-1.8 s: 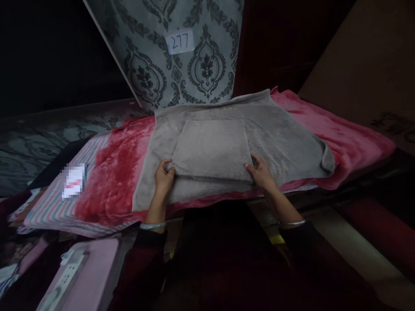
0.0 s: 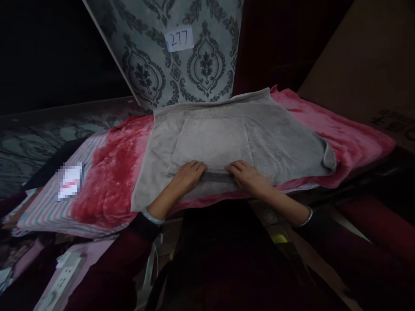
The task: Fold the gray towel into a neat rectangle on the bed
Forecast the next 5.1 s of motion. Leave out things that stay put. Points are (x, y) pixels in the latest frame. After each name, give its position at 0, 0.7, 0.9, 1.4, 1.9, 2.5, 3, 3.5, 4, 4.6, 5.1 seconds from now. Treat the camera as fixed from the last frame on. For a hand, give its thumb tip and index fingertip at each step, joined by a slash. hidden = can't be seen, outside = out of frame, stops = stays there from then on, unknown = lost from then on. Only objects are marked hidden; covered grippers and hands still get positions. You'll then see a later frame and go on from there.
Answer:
left hand: (198, 173)/(207, 170) (182, 174)/(189, 166) (175, 174)/(183, 166) (170, 176)/(181, 166) (170, 176)/(181, 166) (170, 174)/(178, 165) (198, 185)/(204, 174) (201, 185)/(207, 177) (205, 187)/(211, 179) (208, 190)/(213, 181) (209, 189)/(214, 182)
right hand: (235, 174)/(225, 171) (229, 175)/(224, 174) (233, 175)/(225, 172) (239, 175)/(223, 167) (240, 176)/(224, 165) (236, 176)/(224, 165) (234, 173)/(224, 165) (223, 159)/(217, 155) (214, 133)/(212, 126) (214, 122)/(213, 120) (213, 121)/(211, 122)

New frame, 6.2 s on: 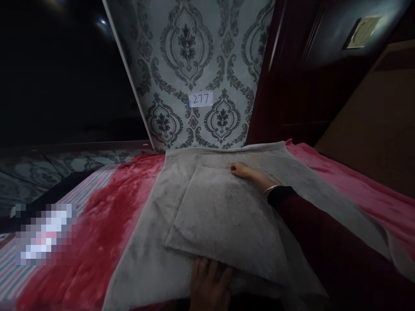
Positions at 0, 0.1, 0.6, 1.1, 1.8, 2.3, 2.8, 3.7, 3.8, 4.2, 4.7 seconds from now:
folded gray towel: (223, 213) (223, 212) (224, 210) (226, 208) (220, 208) (230, 209) (230, 209) (232, 214) (229, 214) (230, 214) (233, 212)
left hand: (222, 276)/(231, 265) (223, 276)/(231, 265) (222, 278)/(232, 266) (223, 278)/(234, 265) (223, 257)/(230, 260) (236, 246)/(236, 222) (192, 238)/(191, 218) (231, 271)/(232, 243) (230, 270)/(231, 244) (227, 264)/(231, 243) (197, 243)/(209, 229)
right hand: (232, 173)/(230, 175) (232, 174)/(230, 174) (230, 171)/(230, 171) (231, 171)/(231, 172) (230, 171)/(231, 173) (234, 191)/(233, 177) (263, 227)/(257, 210) (290, 275)/(289, 258) (285, 278)/(287, 274) (260, 259)/(253, 254) (252, 253)/(254, 247)

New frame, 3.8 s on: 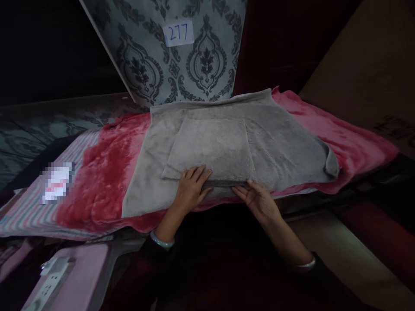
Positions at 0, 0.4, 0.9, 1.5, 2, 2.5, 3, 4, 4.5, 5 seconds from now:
folded gray towel: (209, 149) (210, 150) (213, 149) (211, 150) (211, 149) (210, 151) (210, 150) (192, 172) (191, 163) (203, 153)
left hand: (211, 187)/(212, 171) (209, 184)/(212, 171) (185, 175)/(194, 165) (196, 183)/(195, 170) (188, 174)/(198, 164) (192, 187)/(193, 184) (200, 170)/(200, 171) (161, 181)/(155, 181) (154, 166)/(145, 155) (166, 150)/(160, 143)
right hand: (246, 180)/(249, 180) (230, 172)/(227, 173) (225, 172)/(228, 169) (226, 172)/(228, 169) (225, 172)/(229, 171) (222, 177)/(225, 177) (222, 175)/(223, 176) (212, 137)/(214, 135) (210, 125)/(214, 124) (231, 135)/(232, 133)

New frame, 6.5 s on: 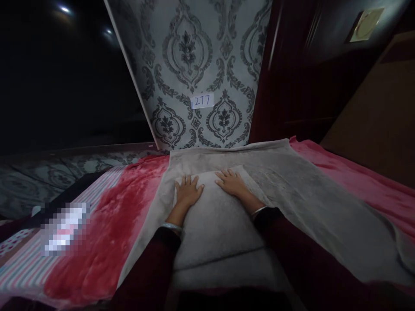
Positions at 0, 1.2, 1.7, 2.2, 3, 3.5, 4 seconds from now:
left hand: (202, 186)/(197, 178) (202, 233)/(197, 211) (184, 240)/(185, 220) (232, 224)/(228, 205) (199, 230)/(190, 211) (219, 185)/(216, 174) (199, 183)/(193, 177)
right hand: (215, 182)/(216, 174) (236, 217)/(233, 201) (241, 214)/(234, 200) unknown

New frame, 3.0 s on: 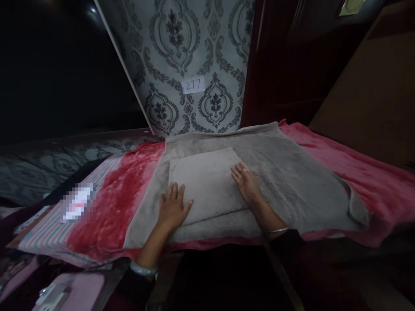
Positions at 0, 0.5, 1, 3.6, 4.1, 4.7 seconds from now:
folded gray towel: (208, 184) (208, 184) (208, 184) (213, 190) (215, 194) (214, 197)
left hand: (190, 200)/(183, 187) (209, 164)/(206, 156) (191, 164)/(186, 159) (188, 197)/(185, 196) (183, 202)/(172, 191) (211, 204)/(201, 187)
right hand: (244, 168)/(239, 161) (217, 155)/(213, 150) (215, 163)/(213, 157) (239, 161)/(239, 162) unknown

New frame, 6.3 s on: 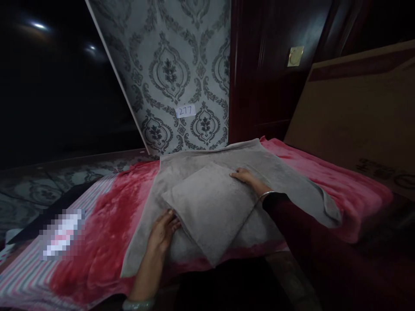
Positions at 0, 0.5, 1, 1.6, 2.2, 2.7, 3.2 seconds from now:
folded gray towel: (210, 205) (212, 203) (214, 196) (218, 192) (218, 192) (218, 192) (214, 191)
left hand: (175, 208)/(172, 208) (184, 200)/(180, 203) (194, 222)/(192, 223) (202, 210)/(199, 194) (201, 207)/(198, 194) (198, 213)/(199, 201) (210, 225)/(217, 213)
right hand: (230, 174)/(233, 172) (227, 168)/(228, 166) (209, 176)/(208, 168) (211, 207)/(207, 194) (229, 212)/(224, 199) (250, 217)/(247, 202) (247, 205)/(245, 190)

